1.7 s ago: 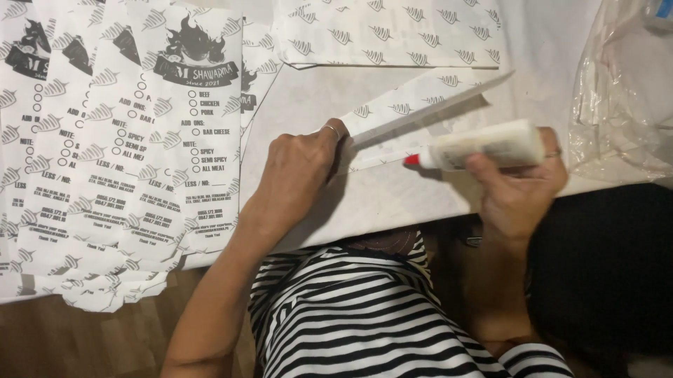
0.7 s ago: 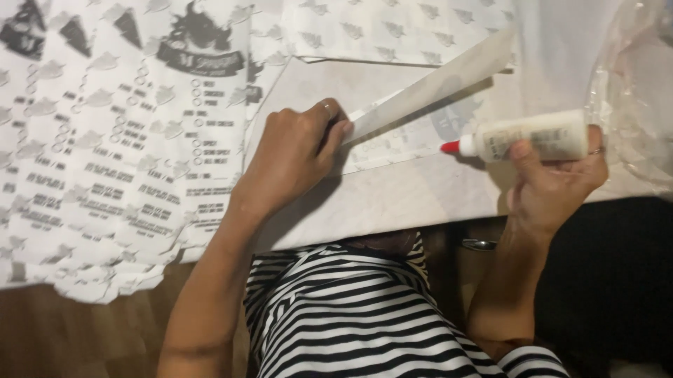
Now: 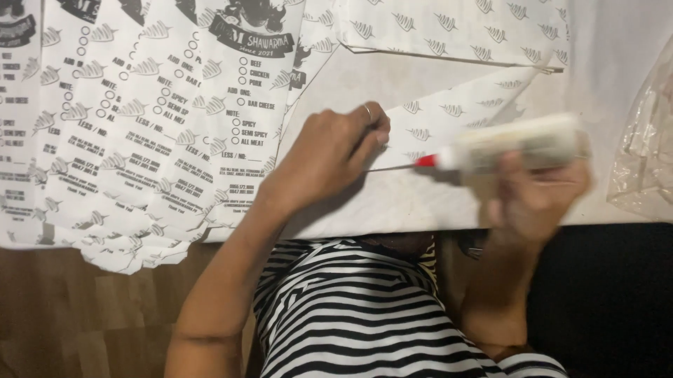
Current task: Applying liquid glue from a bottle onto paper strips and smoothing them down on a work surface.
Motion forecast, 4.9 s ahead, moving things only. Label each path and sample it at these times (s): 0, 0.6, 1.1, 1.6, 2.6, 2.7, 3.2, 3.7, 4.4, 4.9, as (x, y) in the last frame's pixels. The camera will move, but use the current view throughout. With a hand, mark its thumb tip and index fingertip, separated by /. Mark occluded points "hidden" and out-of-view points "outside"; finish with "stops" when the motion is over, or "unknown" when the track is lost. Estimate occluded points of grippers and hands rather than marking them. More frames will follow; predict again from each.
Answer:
white glue bottle with red tip: (510, 146) (621, 136) (633, 154) (633, 154) (633, 154) (633, 154) (612, 153) (533, 187) (631, 196) (522, 178)
printed paper shawarma wrapper: (436, 124) (452, 122) (442, 123) (428, 207) (222, 91) stops
printed paper shawarma wrapper: (452, 29) (452, 29) (452, 29) (451, 19) (449, 135) (449, 150) (455, 140) (465, 138) stops
left hand: (384, 135)/(382, 140) (401, 186)/(411, 156) (367, 199)/(341, 132) (388, 226)/(425, 194) (295, 111)/(299, 87) (366, 136)/(366, 123) (414, 169)/(414, 155) (408, 141)/(393, 148) (408, 136)/(394, 142) (409, 123)/(397, 134)
right hand: (507, 151)/(525, 141) (560, 150)/(629, 128) (509, 167)/(559, 121) (465, 80)/outside (446, 172)/(448, 123) (481, 169)/(498, 127) (591, 168)/(642, 164) (517, 189)/(550, 187) (610, 187)/(654, 193) (505, 179)/(539, 176)

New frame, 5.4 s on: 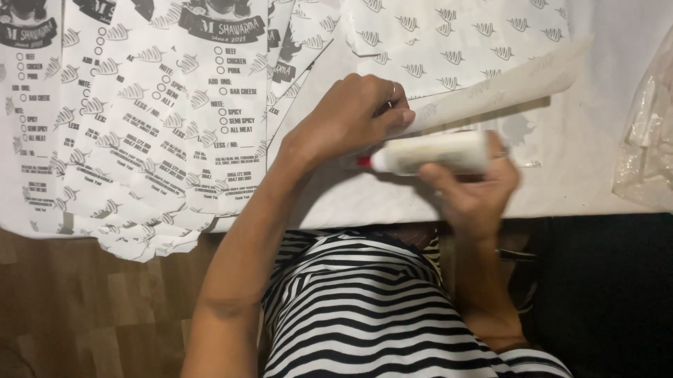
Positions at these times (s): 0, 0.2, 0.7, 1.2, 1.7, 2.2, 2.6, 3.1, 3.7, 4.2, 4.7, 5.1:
white glue bottle with red tip: (431, 154) (596, 153) (623, 161) (623, 161) (623, 161) (617, 163) (614, 164) (542, 151) (668, 163) (563, 147) (417, 146) (615, 152)
printed paper shawarma wrapper: (463, 116) (462, 130) (444, 135) (442, 134) (429, 189) (239, 73) (270, 92) stops
printed paper shawarma wrapper: (463, 53) (463, 53) (463, 53) (463, 53) (462, 63) (446, 117) (448, 118) (465, 117) (460, 121) (460, 114) (462, 98) (451, 118)
left hand: (408, 117)/(402, 119) (424, 143)/(403, 151) (423, 154)/(415, 141) (374, 154)/(396, 134) (356, 204)/(367, 166) (266, 86)/(254, 72) (422, 154)/(423, 133) (410, 122)/(400, 126) (409, 119)/(399, 127) (410, 111)/(403, 121) (402, 108)/(400, 113) (415, 165)/(414, 135)
right hand: (424, 166)/(460, 148) (602, 151)/(643, 144) (463, 177)/(496, 147) (509, 161)/(556, 132) (478, 64)/(485, 18) (564, 132)/(608, 104) (600, 161)/(634, 152) (522, 156)/(573, 147) (648, 152)/outside (554, 145)/(598, 150) (404, 153)/(441, 138) (608, 145)/(651, 138)

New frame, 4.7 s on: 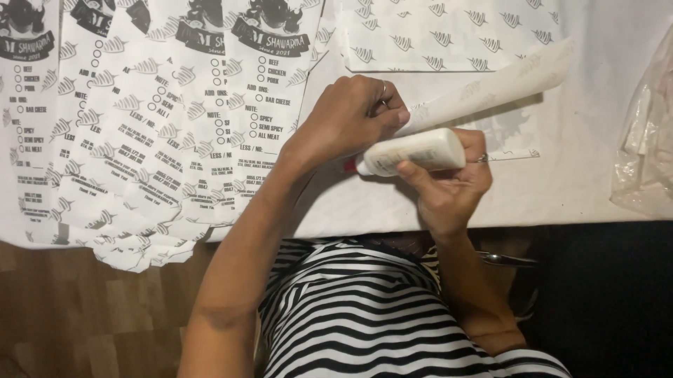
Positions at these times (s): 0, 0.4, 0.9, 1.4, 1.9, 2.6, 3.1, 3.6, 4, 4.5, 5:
white glue bottle with red tip: (412, 153) (612, 158) (614, 167) (614, 167) (614, 167) (606, 168) (615, 162) (638, 157) (650, 155) (510, 151) (475, 139)
printed paper shawarma wrapper: (457, 105) (447, 124) (441, 132) (448, 128) (393, 148) (247, 86) stops
printed paper shawarma wrapper: (452, 38) (452, 38) (452, 38) (452, 38) (455, 34) (466, 119) (473, 121) (472, 120) (468, 119) (469, 106) (477, 105)
left hand: (397, 115)/(395, 120) (411, 172)/(410, 142) (417, 213)/(427, 150) (451, 228)/(426, 130) (323, 167)/(320, 131) (427, 154)/(433, 123) (413, 126)/(404, 135) (412, 121)/(405, 128) (411, 121)/(402, 124) (408, 105)/(405, 109) (418, 123)/(408, 127)
right hand: (400, 160)/(437, 145) (606, 151)/(649, 144) (419, 200)/(452, 140) (523, 112)/(548, 74) (471, 77)/(454, 0) (589, 169)/(628, 161) (582, 162)/(636, 155) (611, 145)/outside (626, 143)/outside (478, 150)/(528, 138) (454, 151)/(483, 128)

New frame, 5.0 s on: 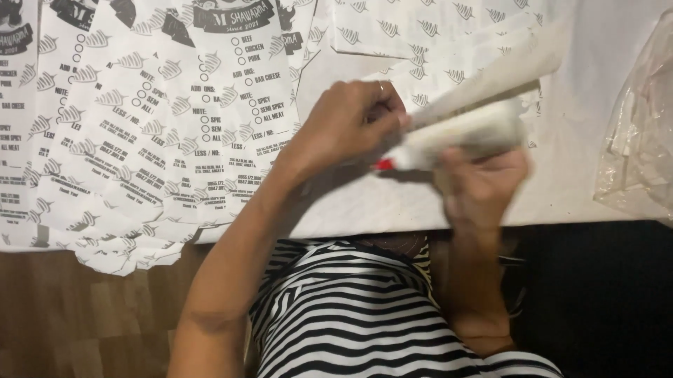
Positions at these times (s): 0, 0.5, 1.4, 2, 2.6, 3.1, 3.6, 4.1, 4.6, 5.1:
white glue bottle with red tip: (461, 136) (592, 157) (601, 176) (579, 179) (662, 173) (524, 154) (646, 157) (539, 148) (412, 158) (459, 192)
printed paper shawarma wrapper: (463, 105) (445, 120) (435, 143) (206, 96) (250, 105) stops
printed paper shawarma wrapper: (447, 68) (447, 68) (447, 68) (447, 68) (444, 111) (463, 119) (461, 115) (460, 110) (451, 108) (448, 121)
left hand: (405, 122)/(395, 127) (427, 203)/(435, 145) (432, 247)/(436, 153) (180, 114)/(145, 88) (403, 151)/(398, 134) (401, 131)/(384, 140) (395, 135)/(379, 139) (394, 118)/(385, 128) (390, 110)/(386, 116) (407, 196)/(410, 143)
right hand: (440, 150)/(469, 127) (587, 163)/(624, 149) (520, 110)/(540, 64) (566, 180)/(597, 176) (663, 168)/outside (510, 159)/(551, 153) (626, 149)/(670, 160) (532, 151)/(568, 152) (402, 168)/(435, 150) (478, 176)/(452, 147)

